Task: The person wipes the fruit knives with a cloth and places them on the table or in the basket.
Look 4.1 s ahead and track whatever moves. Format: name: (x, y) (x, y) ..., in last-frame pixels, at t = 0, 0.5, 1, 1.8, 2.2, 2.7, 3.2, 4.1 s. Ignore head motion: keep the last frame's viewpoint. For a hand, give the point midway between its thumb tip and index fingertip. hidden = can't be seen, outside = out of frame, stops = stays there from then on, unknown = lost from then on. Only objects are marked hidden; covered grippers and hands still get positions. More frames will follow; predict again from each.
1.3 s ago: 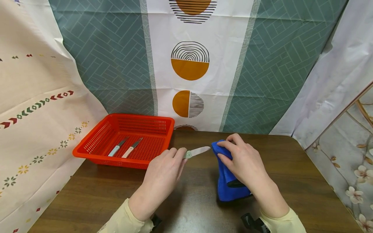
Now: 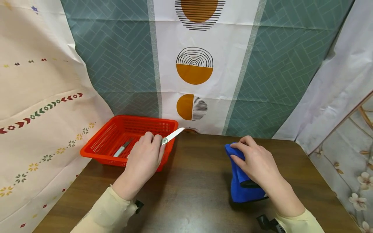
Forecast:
green-handled fruit knife: (166, 140) (156, 137) (154, 135) (153, 145) (153, 147) (153, 148) (153, 148) hidden
blue cloth: (241, 176) (246, 178) (251, 177) (250, 180) (249, 182) (250, 183) (251, 183) (266, 193)
left hand: (160, 146) (150, 143) (148, 141) (147, 153) (147, 155) (146, 157) (146, 157) (159, 144)
right hand: (230, 152) (235, 153) (240, 154) (240, 158) (238, 159) (238, 160) (239, 162) (253, 168)

